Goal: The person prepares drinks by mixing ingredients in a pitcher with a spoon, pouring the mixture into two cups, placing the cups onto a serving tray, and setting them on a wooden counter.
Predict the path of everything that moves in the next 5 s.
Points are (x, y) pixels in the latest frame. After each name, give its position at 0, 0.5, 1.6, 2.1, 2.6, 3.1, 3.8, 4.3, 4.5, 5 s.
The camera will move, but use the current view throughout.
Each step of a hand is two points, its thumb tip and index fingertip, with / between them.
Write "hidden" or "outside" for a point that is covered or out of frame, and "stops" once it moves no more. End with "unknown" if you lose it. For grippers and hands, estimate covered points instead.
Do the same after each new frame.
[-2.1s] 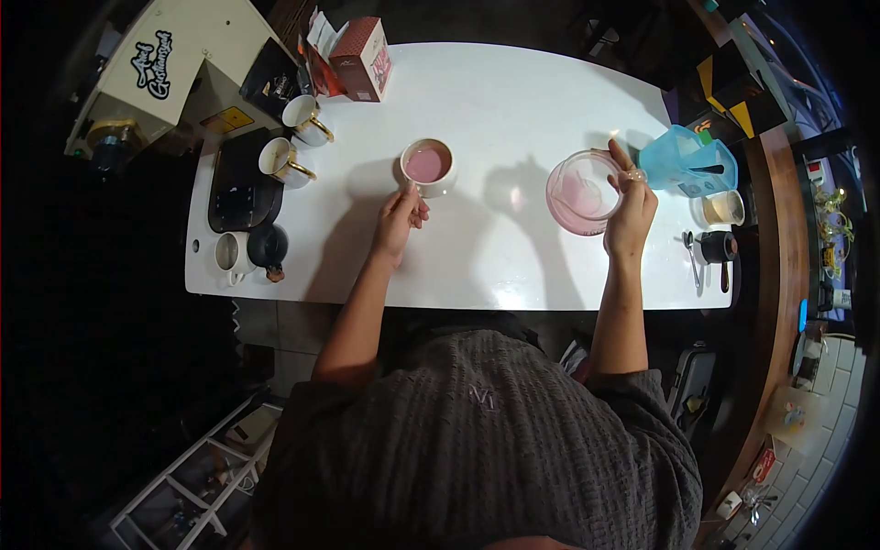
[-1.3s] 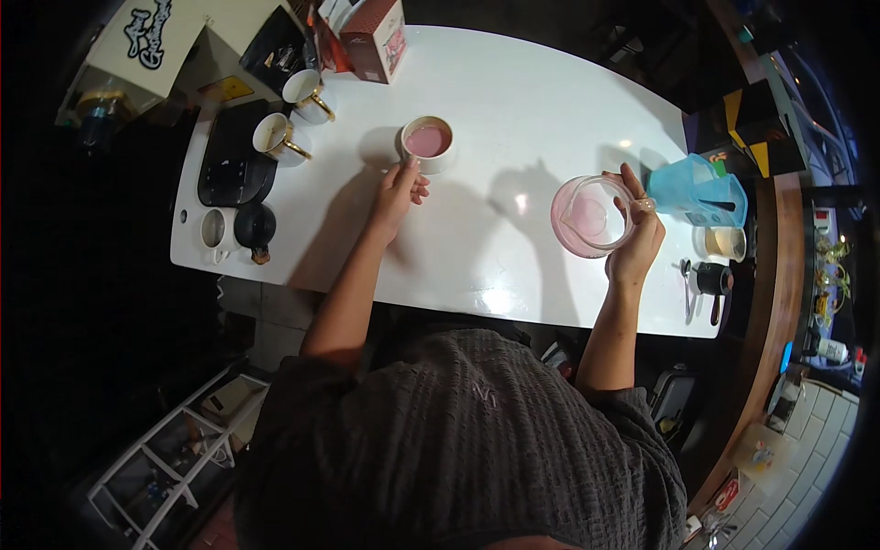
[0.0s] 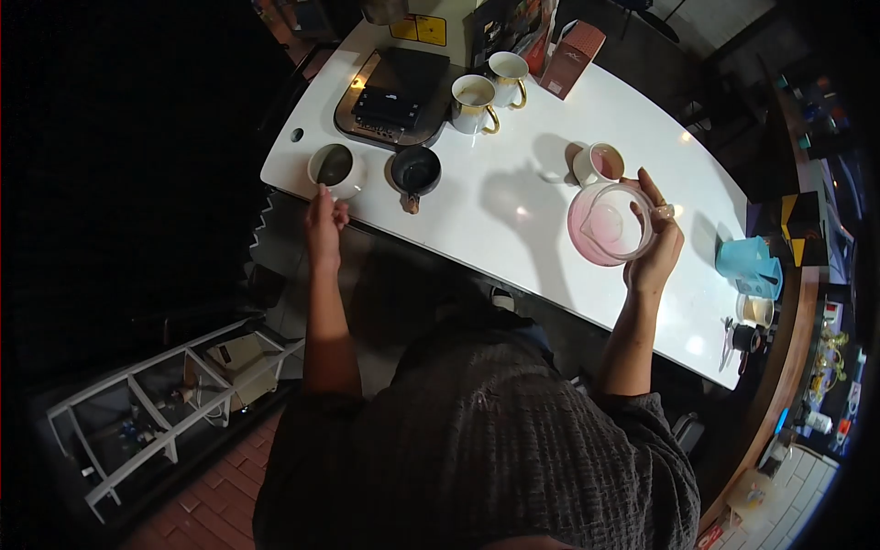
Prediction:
clear glass pitcher: (610, 224) (683, 194) (771, 319) (764, 313) (772, 312) (782, 317) (785, 309) stops
white mug with gray interior: (335, 170) (443, 214) (679, 308) (663, 298) (674, 306) (683, 306) (690, 295) (696, 290) (698, 293) (702, 297)
left hand: (323, 188)/(337, 196) (393, 237)/(408, 259) (672, 322)/(647, 339) (651, 310)/(631, 328) (664, 309)/(635, 333) (674, 305)/(648, 329) (679, 302)/(658, 321) (685, 303)/(666, 323) (687, 304)/(667, 324) (694, 308)/(668, 330)
right hand: (661, 211)/(643, 176) (737, 190)/(716, 138) (777, 321)/(789, 264) (773, 315)/(785, 258) (776, 317)/(790, 257) (785, 321)/(800, 265) (791, 311)/(805, 269) (788, 301)/(801, 258) (786, 303)/(799, 258) (788, 308)/(800, 262)

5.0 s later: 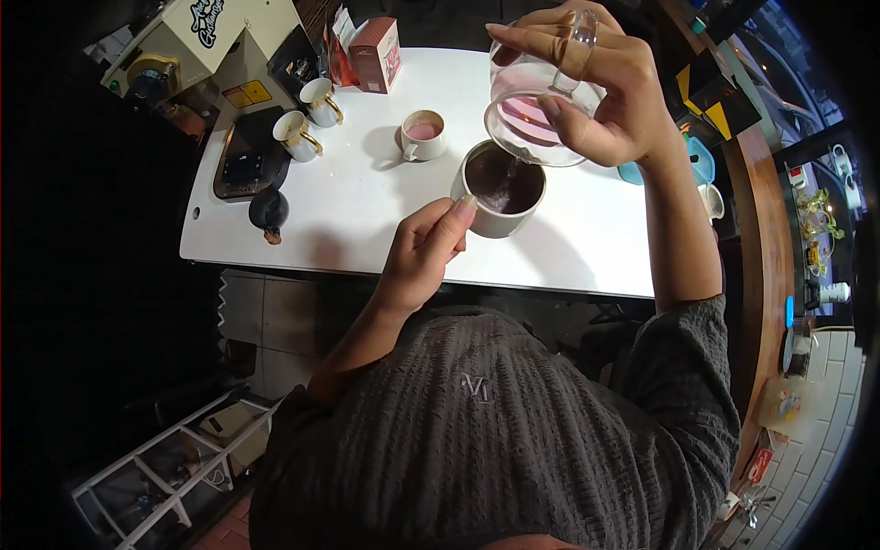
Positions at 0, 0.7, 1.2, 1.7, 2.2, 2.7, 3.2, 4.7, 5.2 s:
clear glass pitcher: (540, 100) (530, 111) (531, 119) (533, 126) (529, 124) (521, 114) (512, 102) (346, 108) (449, 84)
white mug with gray interior: (500, 188) (494, 193) (494, 199) (497, 204) (496, 203) (492, 196) hidden (360, 178) (329, 178)
right hand: (551, 103)/(513, 37) (542, 119)/(503, 50) (545, 136)/(506, 60) (547, 149)/(510, 68) (544, 146)/(503, 69) (535, 135)/(489, 55) (527, 123)/(482, 49) (354, 94)/(334, 45) (449, 55)/(457, 50)

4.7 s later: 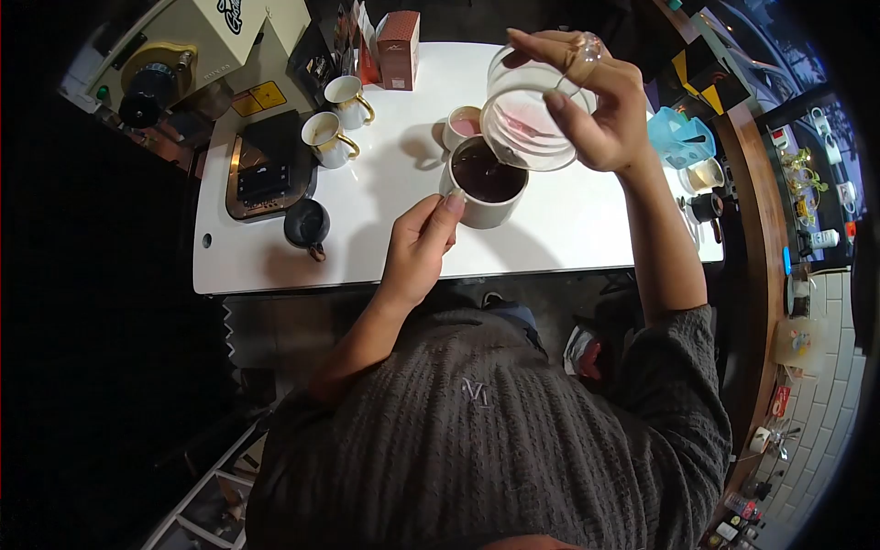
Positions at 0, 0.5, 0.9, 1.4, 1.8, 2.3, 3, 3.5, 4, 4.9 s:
clear glass pitcher: (533, 111) (520, 83) (484, 84) (478, 85) (481, 85) (557, 95) (635, 196) (634, 194) stops
white mug with gray interior: (485, 180) (431, 180) (413, 194) (410, 205) (418, 202) (467, 191) (528, 155) (524, 141) (524, 134) (523, 129)
left hand: (454, 198)/(454, 231) (397, 208)/(408, 236) (391, 227)/(408, 252) (391, 239)/(407, 268) (396, 232)/(411, 262) (450, 210)/(457, 239) (530, 164)/(537, 182) (528, 150)/(534, 162) (529, 139)/(534, 158) (529, 180)/(520, 184)
right hand: (548, 100)/(515, 40) (526, 56)/(524, 50) (477, 92)/(470, 63) (472, 111)/(454, 89) (480, 116)/(457, 92) (572, 90)/(578, 70) (659, 184)/(657, 176) (658, 181)/(653, 173) (661, 192)/(658, 177) (654, 197)/(660, 208)

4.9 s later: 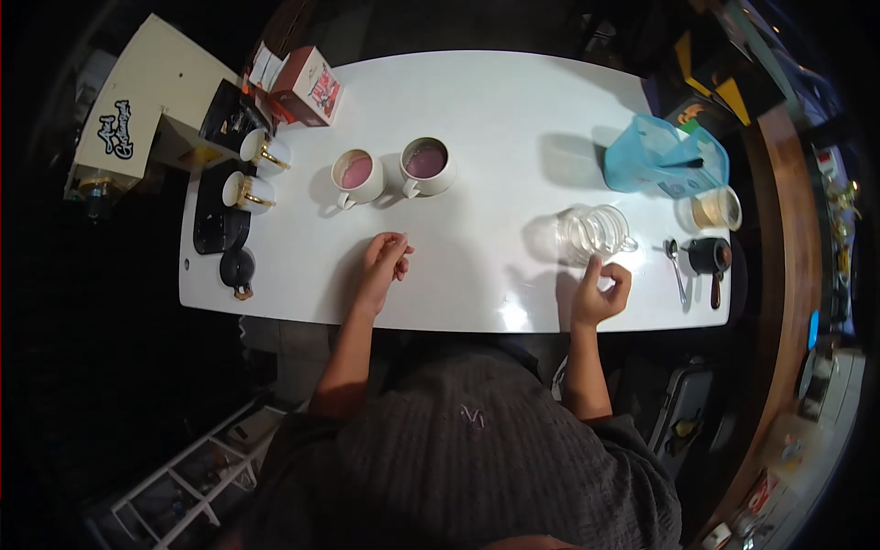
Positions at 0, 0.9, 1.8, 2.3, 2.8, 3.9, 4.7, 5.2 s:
white mug with cream interior: (357, 176) (357, 176) (357, 176) (357, 176) (357, 176) (357, 176) (345, 185) (337, 185)
round dark serving tray: hidden outside outside outside (346, 544) (388, 367) (334, 326) (327, 332)
left hand: (403, 238)/(403, 238) (338, 452)/(341, 446) outside outside outside (343, 407)/(336, 398) (295, 357)/(296, 348) (294, 368)/(303, 363)
right hand: (594, 256)/(601, 271) (461, 312)/(470, 316) (366, 547)/(350, 536) (347, 533)/(350, 522) (332, 521)/(340, 513) (479, 308)/(475, 285) (331, 212)/(340, 213) (343, 191)/(340, 203)

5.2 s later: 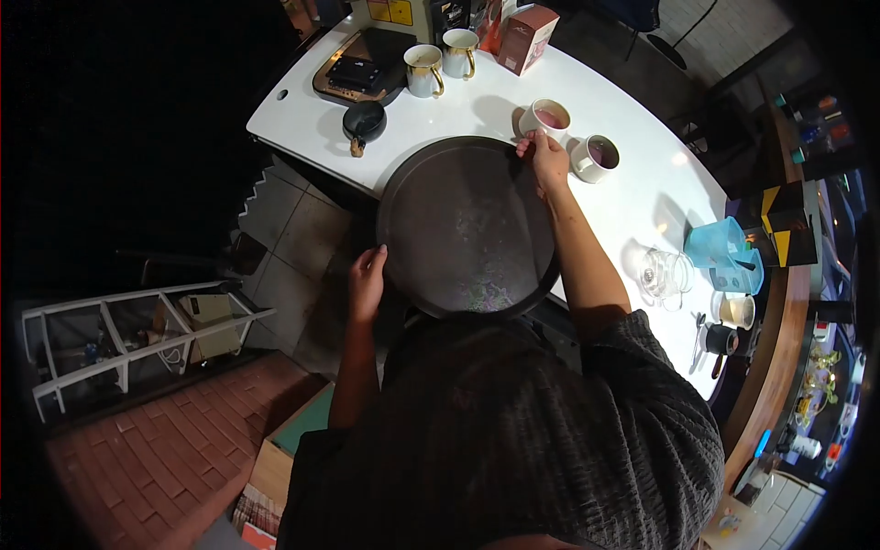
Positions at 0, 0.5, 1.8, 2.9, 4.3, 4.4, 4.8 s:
white mug with cream interior: (546, 122) (513, 149) (525, 146) stops
white mug with gray interior: (595, 158) (595, 158) (600, 156) (585, 177) stops
round dark serving tray: (469, 227) (473, 229) (490, 222) (523, 214) stops
left hand: (382, 247)/(384, 250) (391, 264)/(395, 272) (413, 264)/(398, 251) (455, 266)/(453, 275) (416, 256)/(418, 260) (416, 257)/(419, 260) (438, 227)/(432, 223)
right hand: (540, 129)/(526, 136) (525, 169)/(515, 182) (596, 161)/(581, 164) (581, 193)/(565, 198) (553, 173)/(544, 173) (554, 174)/(544, 174) (602, 208)/(612, 204)

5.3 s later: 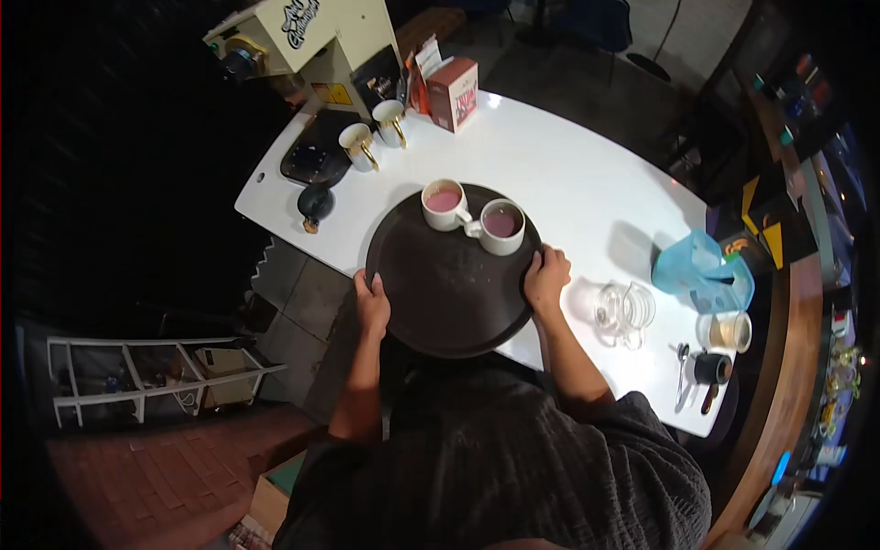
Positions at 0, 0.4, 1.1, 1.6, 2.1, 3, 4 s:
round dark serving tray: (455, 269) (448, 282) (317, 325) (204, 333) (164, 264) (177, 161) (240, 68)
left hand: (376, 274)/(365, 269) (360, 301)/(351, 295) (230, 340)/(242, 327) (160, 348)/(169, 337) (132, 288)/(138, 277) (158, 150)/(163, 150) (234, 50)/(239, 53)
right hand: (538, 255)/(542, 244) (537, 250)/(536, 242) (391, 251)/(390, 245) (224, 266)/(229, 260) (179, 203)/(182, 202) (201, 122)/(207, 120) (261, 52)/(277, 49)

